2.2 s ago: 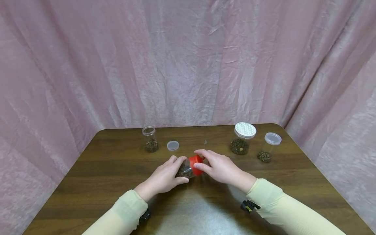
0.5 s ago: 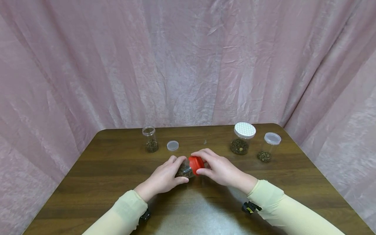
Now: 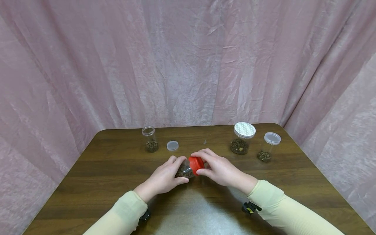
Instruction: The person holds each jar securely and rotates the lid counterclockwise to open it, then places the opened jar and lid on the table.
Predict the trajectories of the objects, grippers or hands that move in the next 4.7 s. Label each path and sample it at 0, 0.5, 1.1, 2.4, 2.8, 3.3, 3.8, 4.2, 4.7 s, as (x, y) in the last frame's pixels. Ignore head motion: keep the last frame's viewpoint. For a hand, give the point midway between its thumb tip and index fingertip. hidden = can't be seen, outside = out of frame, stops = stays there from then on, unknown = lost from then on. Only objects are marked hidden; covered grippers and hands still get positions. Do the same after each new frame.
red lid: (196, 165) (196, 165) (196, 165) (196, 164) (196, 164) (197, 164) (197, 164) (197, 163) (200, 158)

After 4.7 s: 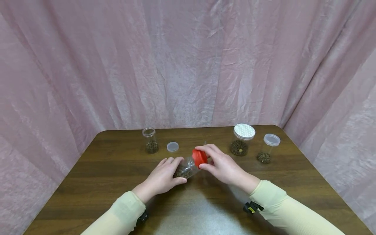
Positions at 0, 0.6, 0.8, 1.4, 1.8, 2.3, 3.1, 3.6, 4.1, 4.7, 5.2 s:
small clear jar of dried leaves: (186, 168) (179, 167) (176, 166) (163, 164) (157, 161) (153, 158) (149, 155) stops
red lid: (200, 159) (202, 155) (201, 157) (191, 159) (179, 159) (172, 161) stops
left hand: (183, 170) (176, 169) (174, 170) (162, 167) (156, 164) (153, 160) (148, 158) (147, 158) (144, 146) (169, 153) (181, 159)
right hand: (195, 157) (198, 152) (198, 154) (188, 156) (177, 157) (170, 158) (166, 161) (166, 161) (171, 158) (187, 162) (200, 163)

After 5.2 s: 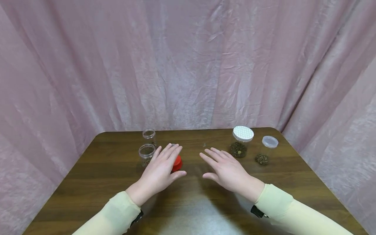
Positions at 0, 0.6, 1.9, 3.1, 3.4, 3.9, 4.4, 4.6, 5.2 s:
large clear jar of dried leaves: (239, 148) (239, 148) (237, 147) (228, 151) (221, 153) (210, 159) (203, 165) (202, 166) (198, 171)
white patterned lid: (243, 133) (243, 133) (242, 133) (231, 136) (224, 138) (213, 143) (205, 148) (204, 150) (199, 154)
left hand: (182, 160) (189, 161) (202, 160) (197, 162) (195, 161) (192, 161) stops
right hand: (200, 164) (212, 160) (238, 142) (230, 148) (223, 150) (214, 156) (207, 163) (206, 164) (202, 169)

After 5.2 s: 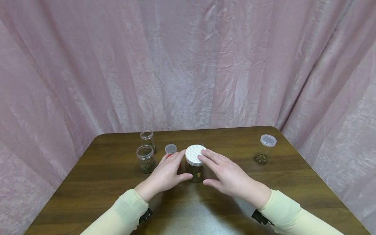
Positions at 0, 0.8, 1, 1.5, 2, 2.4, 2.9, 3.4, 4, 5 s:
large clear jar of dried leaves: (196, 171) (193, 176) (193, 176) (186, 173) (189, 180) (189, 178) (188, 174) (190, 173) (189, 173) (187, 174)
white patterned lid: (196, 154) (193, 159) (192, 159) (199, 165) (198, 180) (199, 176) (200, 170) (200, 167) stops
left hand: (188, 161) (188, 166) (187, 167) (189, 168) (188, 178) (186, 178) (187, 174) stops
right hand: (199, 169) (197, 173) (197, 173) (197, 173) (196, 176) (198, 174) (201, 169) (199, 166) (194, 163) (192, 164)

